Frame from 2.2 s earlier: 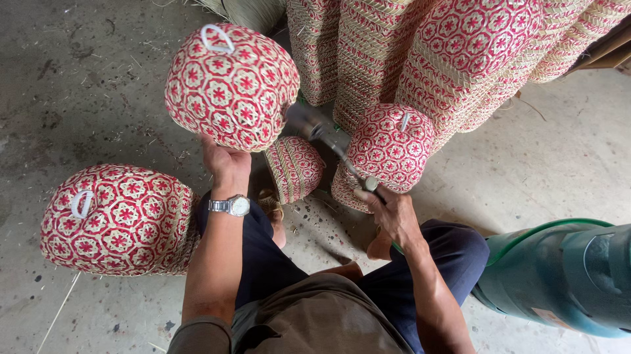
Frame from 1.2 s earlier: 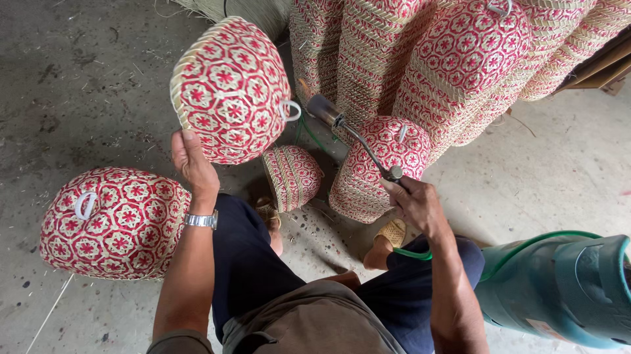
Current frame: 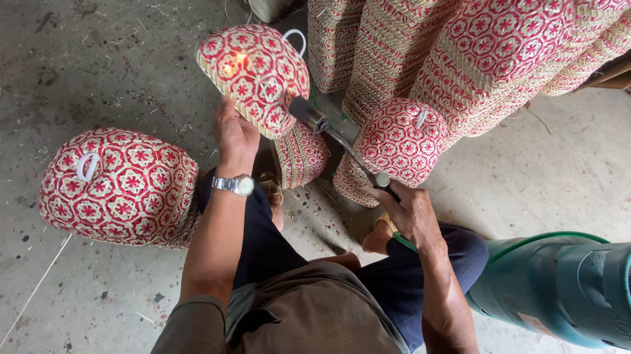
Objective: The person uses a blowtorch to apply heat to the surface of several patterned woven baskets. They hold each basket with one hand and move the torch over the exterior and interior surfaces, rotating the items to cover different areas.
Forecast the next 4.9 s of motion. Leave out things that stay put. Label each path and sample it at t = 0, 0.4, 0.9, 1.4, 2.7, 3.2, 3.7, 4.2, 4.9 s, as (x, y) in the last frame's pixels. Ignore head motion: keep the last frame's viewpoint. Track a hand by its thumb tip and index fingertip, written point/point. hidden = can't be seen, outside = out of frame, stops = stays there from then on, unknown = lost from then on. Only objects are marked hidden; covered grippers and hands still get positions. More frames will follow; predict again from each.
gas blowtorch with green hose: (347, 148) (357, 155) (351, 152) (377, 116) (399, 76) (369, 108) (325, 159) (321, 162) (319, 162)
red patterned woven basket with white loop: (253, 79) (253, 72) (254, 72) (240, 53) (323, 106) (334, 198) (314, 133) (299, 114) (274, 97)
left hand: (223, 96)/(234, 83) (213, 95)/(227, 83) (221, 89)/(232, 80) (250, 110)/(248, 99) (338, 173)/(342, 162) (288, 186)/(291, 183) (277, 160)/(279, 148) (274, 158)/(273, 149) (267, 154)/(249, 140)
right hand: (373, 194)/(378, 192) (380, 197)/(381, 194) (385, 197)/(389, 194) (397, 168)/(401, 172) (380, 132)/(391, 147) (379, 159)/(395, 165) (351, 192)/(360, 186) (346, 198)/(350, 180) (342, 196)/(351, 184)

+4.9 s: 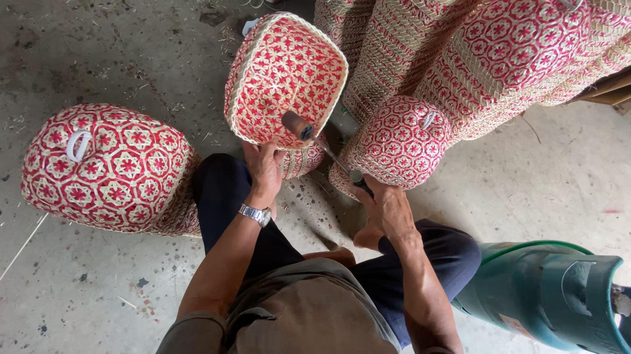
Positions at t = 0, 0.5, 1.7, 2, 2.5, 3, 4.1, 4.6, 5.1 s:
gas blowtorch with green hose: (330, 154) (345, 124) (375, 127) (374, 145) (389, 143) (414, 142) (412, 145) (419, 137) (390, 133)
red patterned woven basket with white loop: (286, 81) (286, 85) (313, 107) (309, 99) (301, 98) (312, 114) (295, 105) (202, 46) (78, 147)
left hand: (274, 141)/(256, 124) (277, 145)/(257, 131) (278, 126)/(276, 120) (267, 116)/(270, 121) (251, 94)/(248, 103) (268, 101)/(266, 83) (248, 81)/(251, 81) (103, 76)/(127, 46) (7, 200)/(7, 170)
right hand: (352, 191)/(361, 179) (356, 167)/(368, 160) (381, 171)/(391, 168) (387, 195)/(394, 194) (397, 185)/(401, 203) (415, 195)/(410, 207) (432, 188)/(434, 209) (428, 184)/(426, 203) (402, 176)/(402, 189)

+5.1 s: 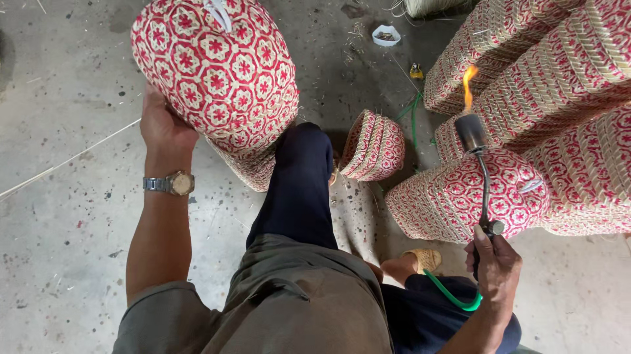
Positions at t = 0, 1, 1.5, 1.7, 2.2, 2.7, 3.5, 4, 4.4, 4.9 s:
gas blowtorch with green hose: (486, 184) (470, 186) (465, 179) (463, 178) (464, 175) (463, 164) (444, 156) (447, 160) (481, 179) (494, 212)
red patterned woven basket with white loop: (217, 67) (237, 73) (239, 86) (239, 88) (224, 90) stops
red patterned woven basket with white loop: hidden hidden hidden hidden hidden (358, 143) (350, 146) (358, 112) (400, 75) (405, 113)
nested red patterned woven baskets: (372, 146) (372, 146) (372, 146) (372, 146) (372, 146) (377, 150) (373, 156) (384, 168) stops
left hand: (153, 84)/(164, 60) (239, 50)/(219, 30) (234, 65)/(218, 47) (229, 68)/(215, 49) (235, 72)/(215, 36) (372, 133)/(368, 121) (367, 159)/(365, 154) (378, 144)/(364, 142) (397, 125)/(379, 113) (388, 105)/(378, 96)
right hand: (478, 231)/(470, 243) (465, 233)/(458, 247) (458, 223)/(453, 239) (456, 222)/(451, 236) (457, 219)/(451, 234) (453, 206)/(447, 215) (438, 190)/(435, 197) (440, 195)/(439, 201) (471, 222)/(467, 229) (494, 269)/(487, 275)

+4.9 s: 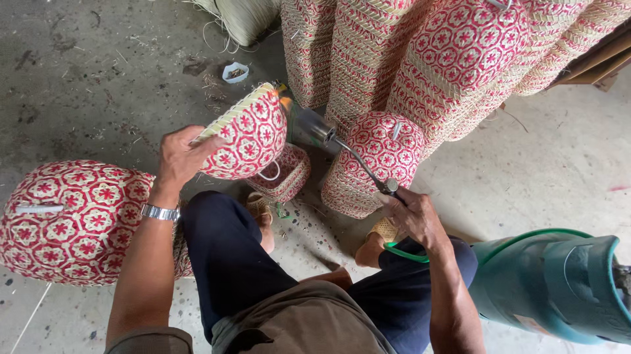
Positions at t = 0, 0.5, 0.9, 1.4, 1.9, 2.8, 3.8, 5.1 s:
gas blowtorch with green hose: (358, 159) (363, 157) (371, 157) (379, 154) (376, 162) (353, 167) (367, 135) (333, 168)
red patterned woven basket with white loop: (242, 135) (237, 141) (234, 137) (230, 121) (222, 101) (219, 96) (250, 126) (243, 111)
left hand: (221, 139)/(212, 136) (183, 127)/(183, 140) (166, 128)/(163, 149) (142, 116)/(163, 125) (159, 119)/(185, 102) (161, 125)/(183, 107) (206, 131)/(210, 144) (227, 134)/(230, 131)
right hand: (385, 199)/(387, 207) (397, 196)/(398, 203) (404, 197)/(397, 194) (411, 197)/(408, 202) (404, 203)/(405, 210) (380, 210)/(378, 205) (398, 173)/(402, 184) (367, 207)/(373, 200)

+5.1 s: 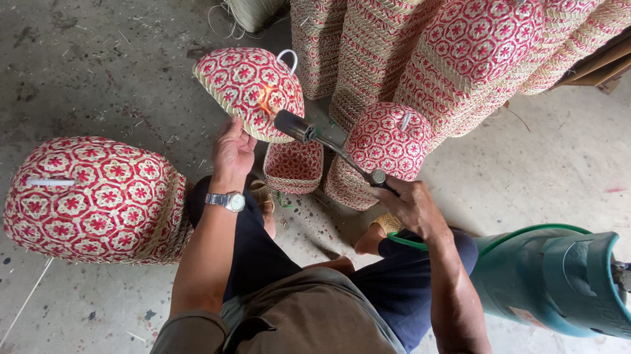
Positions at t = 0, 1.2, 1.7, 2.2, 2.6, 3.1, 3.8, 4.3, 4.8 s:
gas blowtorch with green hose: (342, 153) (370, 144) (389, 144) (366, 157) (368, 156) (376, 129) (372, 101) (386, 100) (364, 122)
red patterned woven basket with white loop: (250, 93) (250, 86) (264, 88) (260, 86) (260, 87) (250, 79) (305, 116) (333, 169) (317, 151)
left hand: (234, 116)/(237, 114) (204, 123)/(216, 110) (198, 109)/(207, 103) (211, 108)/(217, 102) (226, 114)/(230, 108) (259, 134)/(256, 131) (321, 182)/(321, 174) (297, 159)/(270, 131) (272, 169)/(276, 165)
right hand: (375, 192)/(380, 186) (392, 189)/(394, 195) (414, 179)/(419, 200) (395, 192)/(395, 199) (396, 186)/(401, 201) (402, 169)/(406, 187) (355, 149)/(373, 162) (384, 151)/(392, 164) (377, 175)/(384, 174)

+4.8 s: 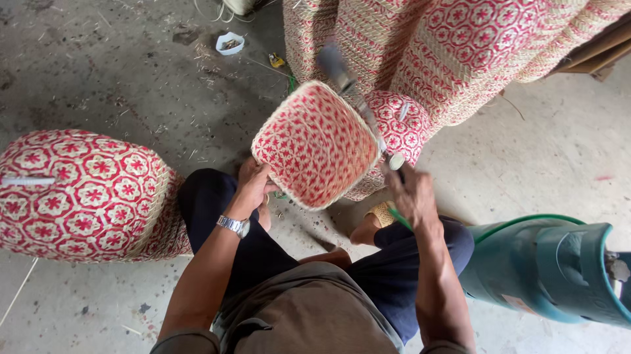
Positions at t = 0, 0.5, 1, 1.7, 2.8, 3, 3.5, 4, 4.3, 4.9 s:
gas blowtorch with green hose: (367, 116) (322, 152) (310, 164) (329, 144) (360, 146) (342, 172) (365, 141) (336, 133) (372, 153) (369, 104)
red patterned woven basket with white loop: (315, 145) (292, 112) (265, 100) (252, 95) (255, 87) (247, 76) (264, 86) (303, 110) (286, 101) (297, 162)
left hand: (270, 163)/(273, 158) (259, 160)/(254, 142) (247, 156)/(238, 138) (242, 153)/(226, 137) (226, 136)/(226, 130) (219, 126)/(220, 122) (224, 125)/(223, 120) (260, 134)/(261, 131) (247, 128)/(248, 124) (260, 122)/(254, 136)
right hand: (379, 171)/(386, 170) (340, 187)/(347, 172) (338, 204)/(344, 177) (346, 185)/(353, 176) (376, 192)/(385, 194) (368, 203)/(374, 200) (381, 181)/(388, 185) (358, 171)/(365, 164) (383, 189)/(391, 197) (368, 155)/(391, 158)

